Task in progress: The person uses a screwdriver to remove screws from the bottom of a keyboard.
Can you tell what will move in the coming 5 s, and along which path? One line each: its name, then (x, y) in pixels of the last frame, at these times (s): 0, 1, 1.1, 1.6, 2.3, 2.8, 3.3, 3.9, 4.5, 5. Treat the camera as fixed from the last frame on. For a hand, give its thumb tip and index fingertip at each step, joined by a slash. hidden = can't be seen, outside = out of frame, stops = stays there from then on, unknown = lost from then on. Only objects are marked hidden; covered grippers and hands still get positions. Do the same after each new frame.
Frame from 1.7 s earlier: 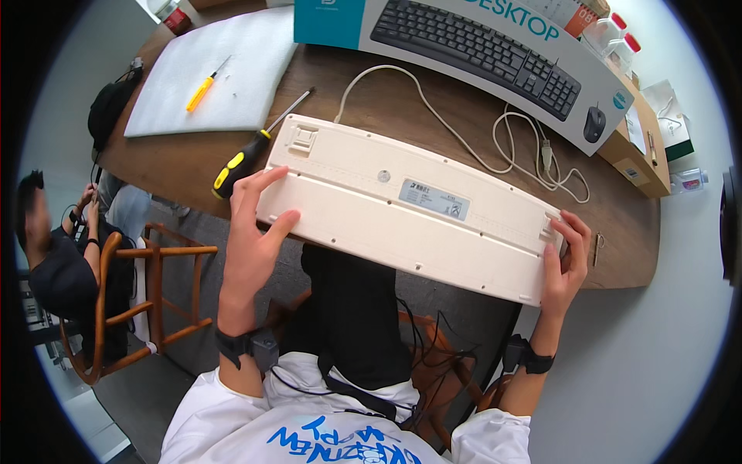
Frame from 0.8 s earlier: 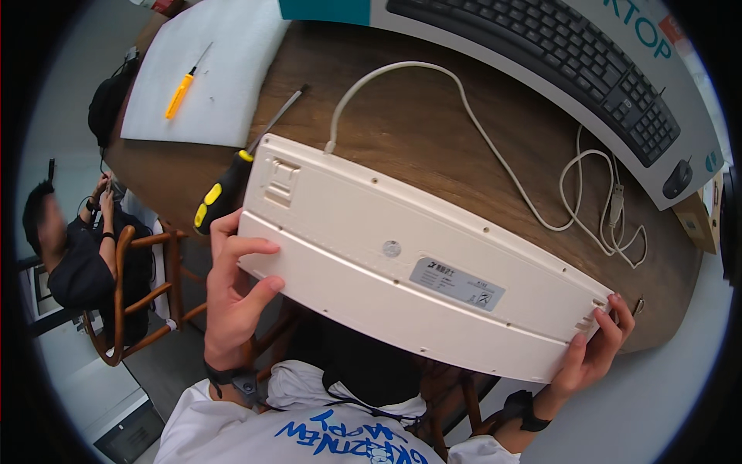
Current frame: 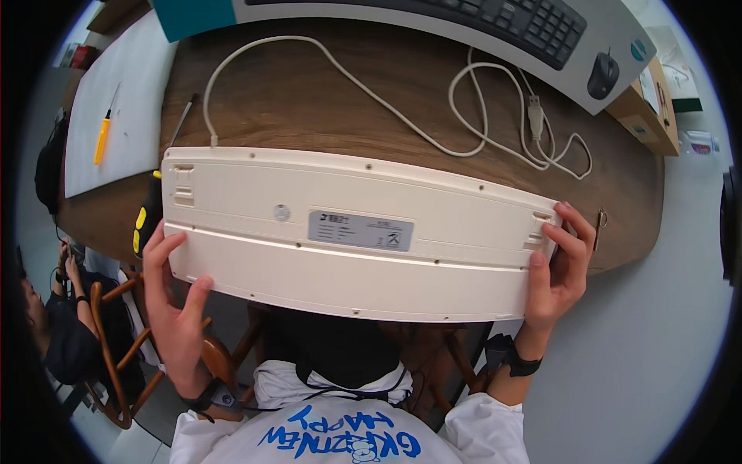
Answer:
white keyboard: (357, 241) (350, 226) stops
black and yellow screwdriver: (151, 209) (206, 376) (237, 388) (531, 352) (655, 217) (645, 197) (649, 168) (624, 161) (634, 139) (640, 225)
small screw: hidden hidden hidden hidden (489, 180) (489, 180) (488, 177) (485, 179) (487, 159) (493, 203)
left hand: (204, 280)/(182, 238) (161, 387)/(193, 348) (191, 399)/(231, 358) (536, 406)/(534, 347) (447, 250)/(469, 224) (443, 248)/(467, 222) (448, 246)/(467, 220) (456, 239)/(467, 218) (462, 219)/(470, 202) (457, 239)/(469, 217)
right hand: (536, 253)/(545, 229) (577, 263)/(599, 241) (574, 283)/(602, 259) (469, 373)/(552, 385) (714, 212)/(674, 198) (703, 175)/(674, 170) (657, 195)/(653, 130) (699, 156)/(659, 141) (703, 141)/(674, 110) unknown

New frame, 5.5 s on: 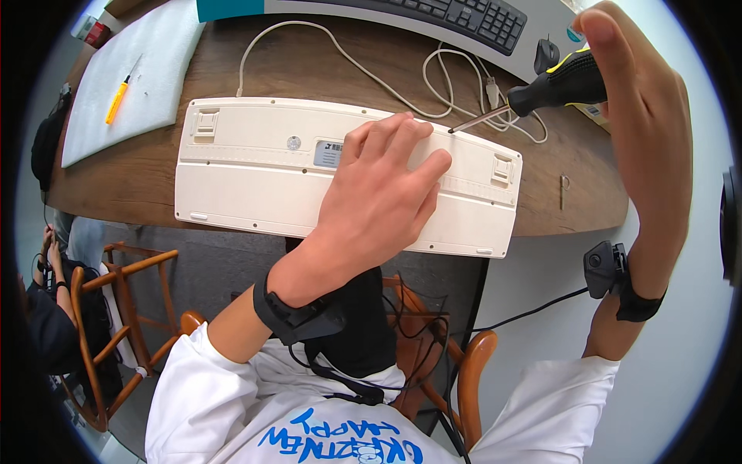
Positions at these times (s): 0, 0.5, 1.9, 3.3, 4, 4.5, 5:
black and yellow screwdriver: (562, 85) (570, 84) (572, 96) (568, 111) (570, 104) (574, 87) (576, 105)
right hand: (594, 71)/(583, 27) (627, 71)/(578, 15) (619, 113)/(599, 18) (590, 65)/(587, 64) (593, 88)/(581, 39) (580, 69)/(585, 46) (608, 85)/(614, 73)

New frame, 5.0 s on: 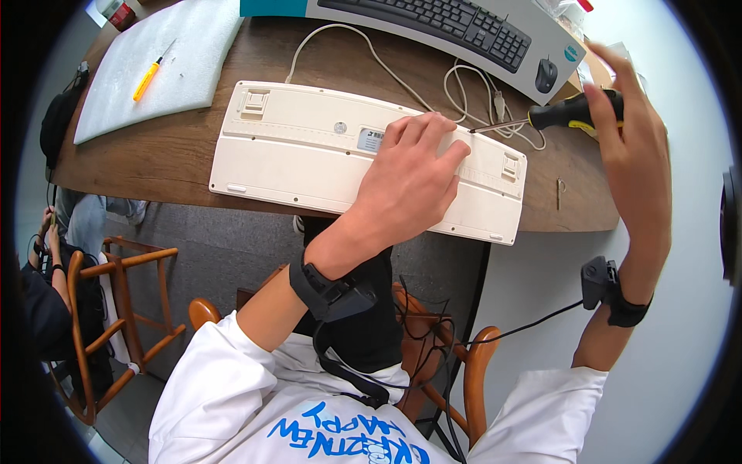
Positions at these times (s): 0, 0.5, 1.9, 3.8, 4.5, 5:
black and yellow screwdriver: (572, 111) (571, 111) (571, 117) (565, 189) outside outside
small screw: (473, 131) (473, 131) (474, 132) (188, 54) stops
right hand: (597, 94)/(602, 85) (578, 89)/(590, 67) (574, 84)/(591, 69) (615, 188)/(605, 175) outside outside

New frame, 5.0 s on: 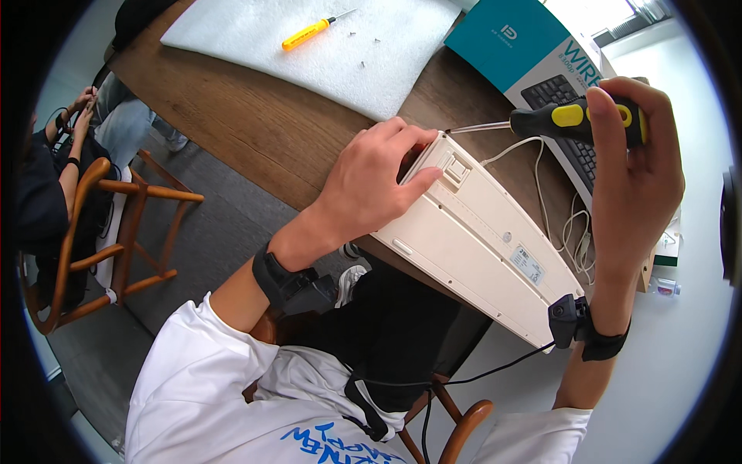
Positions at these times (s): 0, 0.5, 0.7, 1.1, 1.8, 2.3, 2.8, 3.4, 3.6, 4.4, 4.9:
black and yellow screwdriver: (568, 121) (566, 129) (535, 78) (506, 75) (533, 73) (540, 70) (533, 82) (532, 81) (531, 91) (511, 87) (509, 118)
right hand: (584, 104)/(597, 89) (579, 113)/(593, 98) (541, 43)/(561, 48) (503, 21)/(536, 25) (561, 15)/(578, 28) (546, 28)/(551, 35) (552, 46)/(539, 32) (538, 17)/(541, 28) (536, 43)/(548, 32) (512, 42)/(552, 35) (537, 2)/(542, 50)

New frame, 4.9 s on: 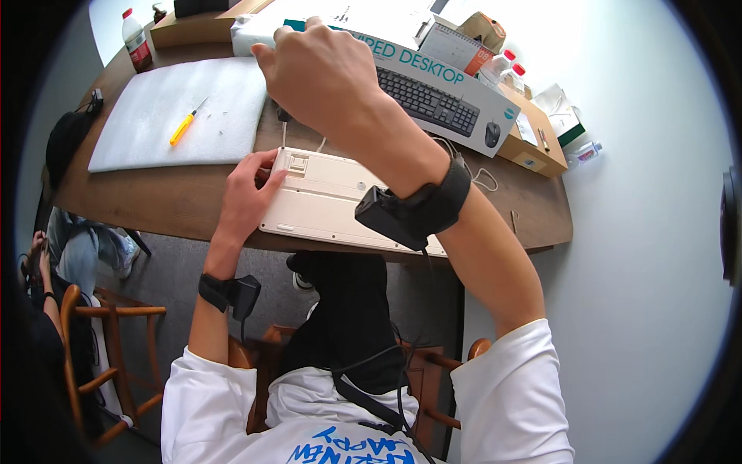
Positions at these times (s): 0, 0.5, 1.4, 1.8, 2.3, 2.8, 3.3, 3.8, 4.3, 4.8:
black and yellow screwdriver: (284, 111) (289, 111) (296, 92) (290, 87) (292, 85) (294, 90) (295, 97) (292, 96) (285, 93) (301, 95)
small screw: (283, 148) (296, 148) (265, 153) (257, 155) (255, 155) (253, 155) (251, 156) (248, 158) (243, 160) (242, 153)
right hand: (257, 47)/(287, 62) (249, 88)/(285, 83) (277, 67)/(308, 65) (263, 66)/(301, 59) (265, 74)/(295, 50) (275, 66)/(302, 38) (280, 79)/(291, 51) (269, 80)/(295, 55) (277, 95)/(293, 60) (292, 80)/(316, 68)

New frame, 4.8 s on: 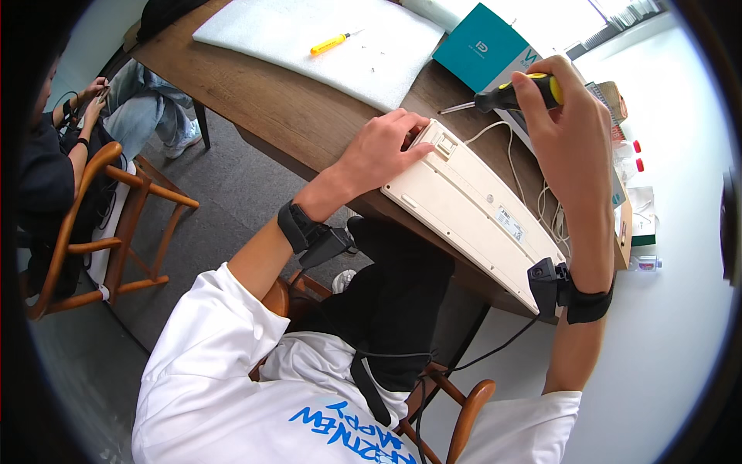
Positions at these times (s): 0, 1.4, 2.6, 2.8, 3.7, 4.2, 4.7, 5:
black and yellow screwdriver: (511, 95) (605, 294) (611, 291) (616, 278) (616, 257) (614, 260) (615, 263) (620, 270)
small screw: (441, 113) (366, 53) (399, 58) (399, 58) (399, 58) (399, 58) (399, 58) hidden
left hand: (428, 146)/(425, 123) (359, 54)/(364, 47) (475, 245)/(501, 231) (475, 245)/(500, 231) (475, 244)/(503, 231) (477, 245)/(500, 232) (471, 240)/(499, 228) (469, 244)/(497, 231)
right hand: (518, 78)/(534, 80) (630, 303)/(625, 289) (626, 283)/(621, 295) (631, 264)/(626, 281) (633, 236)/(627, 253) (629, 243)/(630, 248) (629, 241)/(628, 251) (629, 269)/(628, 258)

